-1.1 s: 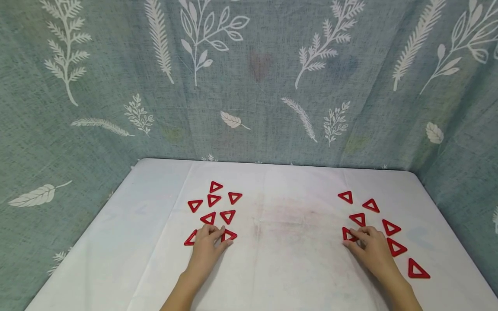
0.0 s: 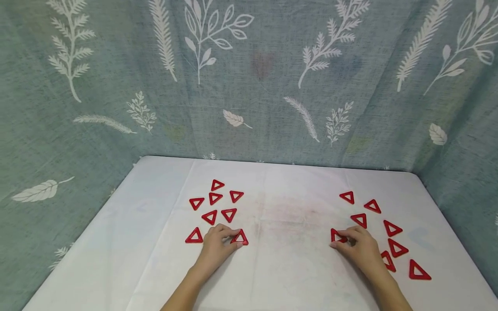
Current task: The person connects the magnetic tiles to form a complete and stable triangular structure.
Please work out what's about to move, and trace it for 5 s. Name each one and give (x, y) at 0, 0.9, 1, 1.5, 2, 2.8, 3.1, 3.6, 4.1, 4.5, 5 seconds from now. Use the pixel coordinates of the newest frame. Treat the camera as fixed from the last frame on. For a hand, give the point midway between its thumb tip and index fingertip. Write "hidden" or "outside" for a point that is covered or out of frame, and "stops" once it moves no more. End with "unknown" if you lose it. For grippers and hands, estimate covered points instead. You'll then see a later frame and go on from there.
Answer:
red triangular magnetic tile: (240, 238) (259, 235) (262, 235) (275, 235) (283, 236) (289, 236) stops
red triangular magnetic tile: (337, 237) (326, 236) (324, 236) (314, 235) (305, 235) (301, 236) stops
left hand: (231, 237) (250, 232) (253, 232) (267, 233) (275, 233) (280, 234) stops
right hand: (324, 237) (312, 236) (311, 236) (301, 237) (293, 237) (289, 239) (289, 239) (295, 241) (304, 246) (324, 245) (357, 247)

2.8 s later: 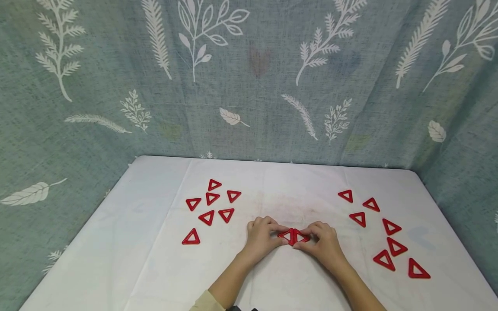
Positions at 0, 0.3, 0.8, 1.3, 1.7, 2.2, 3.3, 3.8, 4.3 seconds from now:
red triangular magnetic tile: (384, 260) (384, 260) (384, 260) (384, 260) (384, 260) (384, 260) (381, 261) (369, 260) (356, 258)
right hand: (287, 239) (288, 239) (294, 241) (303, 246) (323, 245) (356, 247) (370, 258) (357, 257) (343, 256)

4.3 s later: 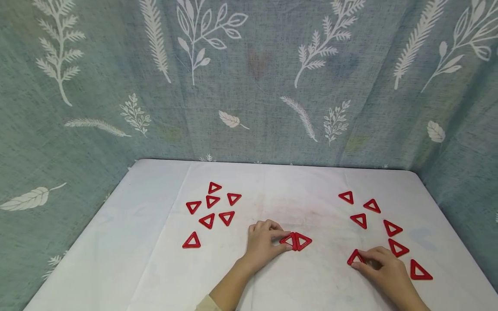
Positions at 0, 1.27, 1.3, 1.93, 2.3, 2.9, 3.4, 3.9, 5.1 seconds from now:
red triangular magnetic tile: (357, 259) (315, 251) (314, 251) (311, 248) (311, 247) (311, 248) (310, 248) (310, 249) (308, 260)
right hand: (344, 257) (303, 251) (302, 251) (300, 248) (300, 248) (310, 241) (338, 242) (365, 250) (402, 273)

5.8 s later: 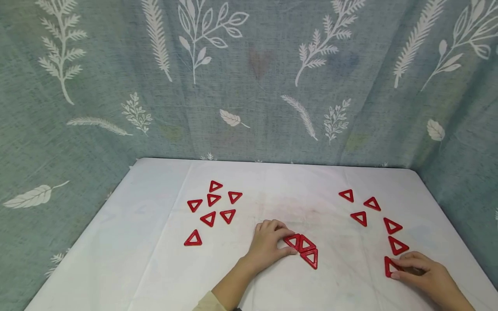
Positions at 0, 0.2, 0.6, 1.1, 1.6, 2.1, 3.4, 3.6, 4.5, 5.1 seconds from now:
red triangular magnetic tile: (392, 268) (380, 264) (365, 258) (351, 254) (335, 250) (323, 249) (314, 236) (313, 236) (308, 236) (305, 237)
right hand: (378, 266) (368, 262) (354, 257) (340, 253) (324, 249) (313, 248) (310, 238) (309, 237) (302, 237) (297, 241)

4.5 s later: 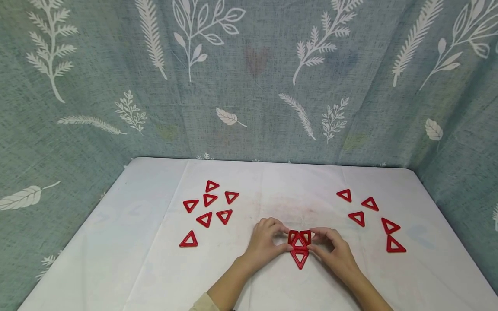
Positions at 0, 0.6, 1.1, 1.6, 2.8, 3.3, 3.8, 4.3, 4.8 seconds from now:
red triangular magnetic tile: (293, 237) (296, 238) (296, 236) (295, 237) (295, 247) (296, 247) (296, 246) (297, 248) (296, 243)
red triangular magnetic tile: (300, 257) (300, 257) (300, 256) (302, 256) (309, 246) (309, 247) (308, 246) (305, 246) (303, 240)
red triangular magnetic tile: (306, 237) (303, 238) (303, 239) (302, 238) (294, 240) (295, 242) (295, 241) (298, 242) (294, 239)
right hand: (300, 238) (295, 242) (290, 252) (292, 251) (305, 246) (304, 248) (302, 246) (295, 248) (290, 242)

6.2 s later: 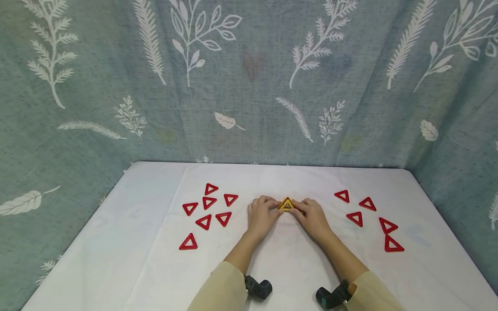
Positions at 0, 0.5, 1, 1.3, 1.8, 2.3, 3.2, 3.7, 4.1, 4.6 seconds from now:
red triangular magnetic tile: (286, 206) (283, 192) (282, 184) stops
red triangular magnetic tile: (287, 206) (283, 192) (282, 185) stops
red triangular magnetic tile: (289, 203) (285, 189) (285, 182) stops
red triangular magnetic tile: (285, 203) (281, 189) (280, 182) stops
left hand: (273, 206) (266, 193) (267, 187) (266, 187) (266, 190) (263, 205) (237, 216) (216, 215) (213, 216) (219, 220)
right hand: (281, 204) (278, 192) (278, 185) (279, 184) (281, 193) (289, 211) (316, 224) (343, 218) (347, 218) (342, 219)

